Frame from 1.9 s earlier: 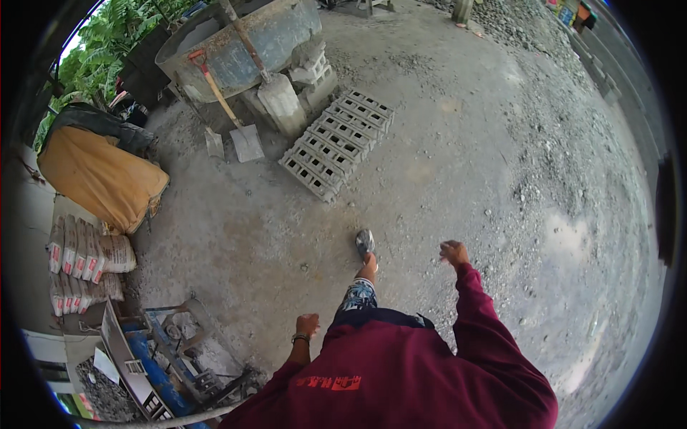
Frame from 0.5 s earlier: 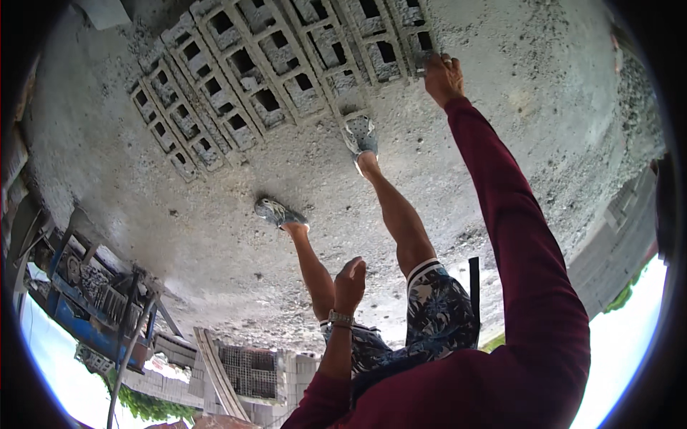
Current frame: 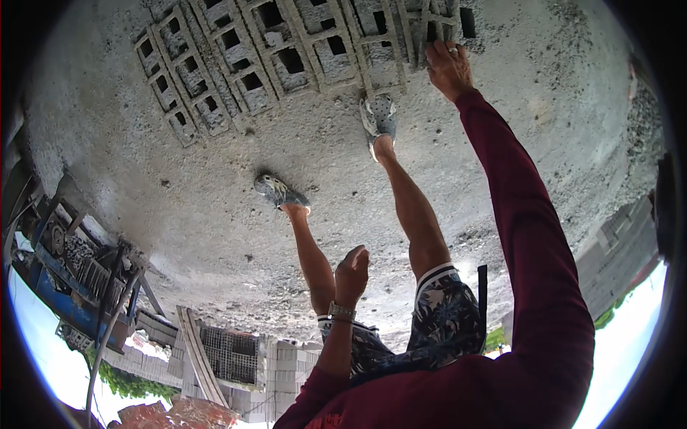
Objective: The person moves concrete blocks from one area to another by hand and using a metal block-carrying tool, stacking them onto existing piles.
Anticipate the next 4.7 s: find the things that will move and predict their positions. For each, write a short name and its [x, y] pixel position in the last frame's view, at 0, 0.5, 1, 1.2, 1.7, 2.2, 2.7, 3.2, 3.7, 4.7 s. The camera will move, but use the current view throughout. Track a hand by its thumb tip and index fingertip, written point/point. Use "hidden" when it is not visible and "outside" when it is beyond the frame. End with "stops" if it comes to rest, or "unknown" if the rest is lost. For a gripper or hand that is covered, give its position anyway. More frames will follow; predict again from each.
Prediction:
bunch of cement-coated metal frames: [432, 21] [403, 22] [364, 18] [365, 14] [230, 293] [237, 260] [255, 257] [258, 252] [240, 252] [186, 309]
bunch of cement-coated metal frames: [279, 38] [279, 38] [279, 38] [279, 38] [279, 38] [279, 38] [259, 55] [218, 83] [203, 79] [110, 176]
left hand: [364, 255]/[360, 248] [364, 246]/[360, 239] [358, 246]/[358, 240] [358, 243]/[358, 237] [312, 300]/[320, 259] [275, 268]/[298, 253] [313, 268]/[328, 260] [327, 266]/[329, 264] [297, 264]/[304, 264] [218, 307]/[226, 303]
right hand: [432, 63]/[426, 51] [391, 92]/[390, 83] [351, 92]/[352, 83] [348, 88]/[353, 78] [339, 290]/[334, 273] [304, 259]/[310, 237] [292, 107]/[278, 98] [244, 136]/[240, 125] [229, 131]/[229, 117] [98, 202]/[111, 193]

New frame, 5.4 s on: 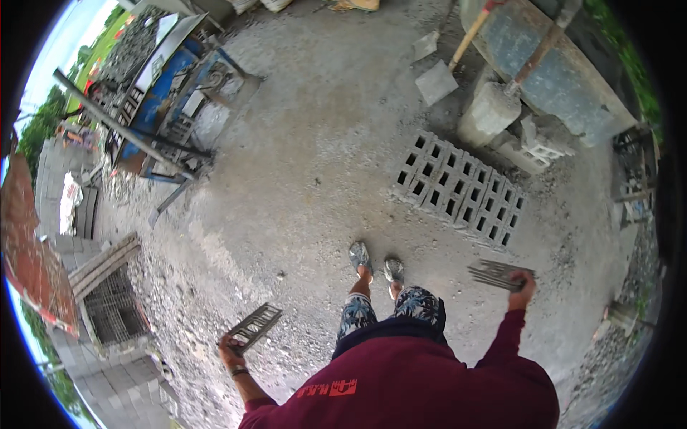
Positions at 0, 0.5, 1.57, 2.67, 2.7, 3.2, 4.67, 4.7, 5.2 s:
bunch of cement-coated metal frames: [254, 327] [269, 301] [260, 302] [281, 280] [289, 275] [200, 318] [142, 302] [141, 302] [119, 277]
bunch of cement-coated metal frames: [499, 276] [552, 230] [549, 222] [473, 199] [438, 202] [223, 277] [141, 301] [140, 301] [117, 275]
left hand: [224, 332]/[227, 335] [291, 285]/[290, 287] [278, 284]/[278, 287] [286, 272]/[288, 274] [287, 266]/[290, 269] [207, 313]/[212, 313] [138, 306]/[141, 305] [137, 304]/[140, 304] [116, 278]/[119, 278]
right hand: [527, 271]/[521, 274] [505, 236]/[509, 231] [502, 215]/[507, 222] [437, 230]/[446, 228] [405, 249]/[416, 244] [210, 296]/[221, 292] [176, 193]/[179, 193] [174, 197]/[179, 197] [126, 194]/[130, 193]

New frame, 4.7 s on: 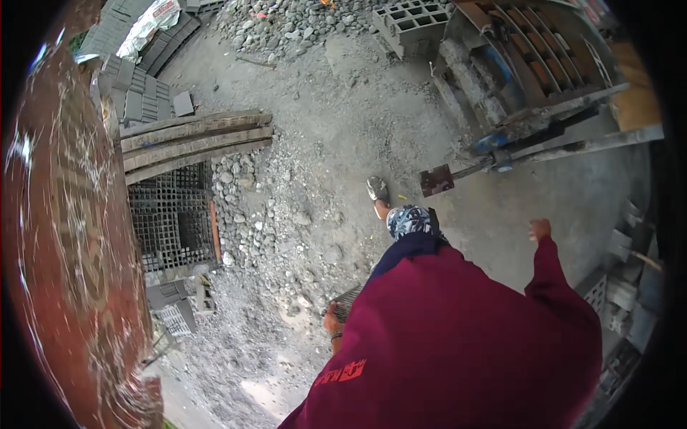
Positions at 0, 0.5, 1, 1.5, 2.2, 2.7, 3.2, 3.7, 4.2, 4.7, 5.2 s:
bunch of cement-coated metal frames: [347, 301] [281, 215] [252, 67] outside outside outside [405, 2] [413, 9] stops
bunch of cement-coated metal frames: [347, 301] [281, 215] [253, 69] outside outside outside [405, 2] [413, 9] stops
left hand: [336, 303]/[339, 302] [273, 217]/[280, 218] [247, 65]/[247, 70] outside outside outside outside [433, 5]/[435, 3] outside/[423, 4] [422, 6]/[426, 10] [422, 6]/[425, 9]
right hand: [530, 216]/[531, 218] [417, 98]/[423, 103] [374, 35]/[376, 41] outside outside outside [393, 8]/[390, 8] [403, 9]/[396, 14] [388, 12]/[392, 15] stops

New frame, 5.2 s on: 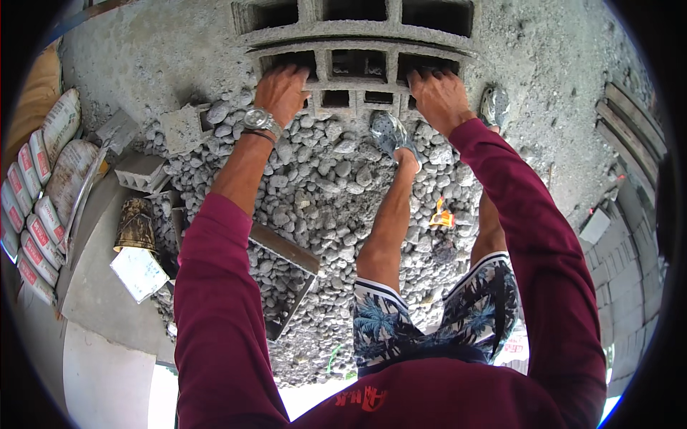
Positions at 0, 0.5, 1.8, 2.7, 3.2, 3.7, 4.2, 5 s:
bunch of cement-coated metal frames: [359, 64] [358, 63] [350, 48] [350, 48] [350, 48] [350, 48] [350, 48] hidden
bunch of cement-coated metal frames: [359, 64] [358, 63] [350, 48] [350, 48] [350, 48] [350, 48] [350, 48] hidden
left hand: [301, 87]/[300, 75] [294, 88]/[302, 75] [260, 90]/[234, 93] [483, 155]/[461, 142] [543, 32]/[524, 47] unknown
right hand: [421, 87]/[415, 73] [421, 92]/[414, 73] [455, 75]/[460, 73] [581, 250]/[582, 241] unknown

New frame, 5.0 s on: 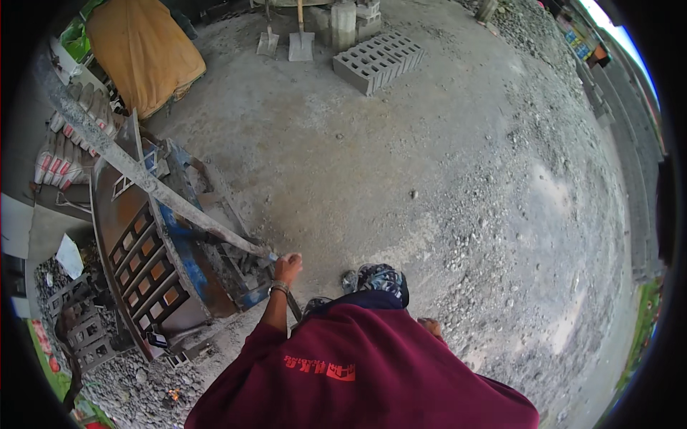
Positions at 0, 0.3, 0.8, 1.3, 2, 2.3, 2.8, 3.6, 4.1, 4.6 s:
pale ladder-shaped metal frame: [134, 175] [134, 175] [142, 177] [143, 120] [378, 47] [396, 69] [394, 100] [407, 77] [388, 48] [402, 60]
left hand: [301, 254]/[301, 255] [269, 179]/[272, 182] [151, 177]/[163, 176] [146, 107]/[155, 108] [358, 28]/[349, 32] [367, 56]/[361, 59] [372, 87]/[364, 85] stops
right hand: [420, 319]/[419, 320] [416, 256]/[415, 259] [382, 128]/[382, 132] [339, 87]/[340, 94] [385, 48]/[380, 48] [401, 68]/[391, 67] [388, 93]/[381, 93] [398, 73]/[393, 77] [391, 54]/[388, 58] [397, 66]/[392, 71]

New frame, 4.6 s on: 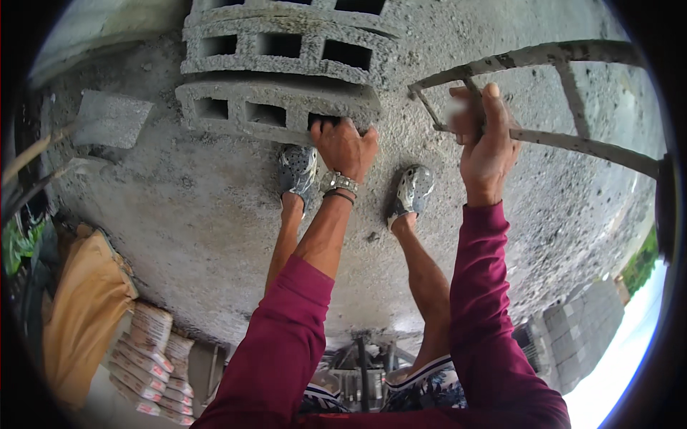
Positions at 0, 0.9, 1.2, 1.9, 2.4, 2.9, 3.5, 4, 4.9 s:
pale ladder-shaped metal frame: [542, 102] [464, 112] [450, 110] [551, 140] [501, 77] [444, 44] [507, 73] [509, 61] hidden
grey three-hole concrete block: [270, 110] [288, 119] [290, 119] [268, 109] stops
grey three-hole concrete block: [279, 45] [279, 45] [279, 45] [278, 53] [261, 74] [278, 69] [272, 63] [280, 53] [280, 53]
left hand: [369, 130]/[350, 128] [332, 143]/[311, 160] [338, 145]/[318, 151] [392, 88]/[362, 66] [369, 78]/[340, 75] [365, 87]/[341, 75] [378, 88]/[350, 83] [392, 29]/[364, 33] [405, 34]/[386, 31]
right hand: [488, 88]/[460, 98] [461, 101]/[431, 105] [443, 104]/[419, 112] [507, 126]/[476, 130] [476, 66]/[452, 75] [436, 47]/[417, 61] [482, 63]/[462, 73] [481, 56]/[463, 65] unknown

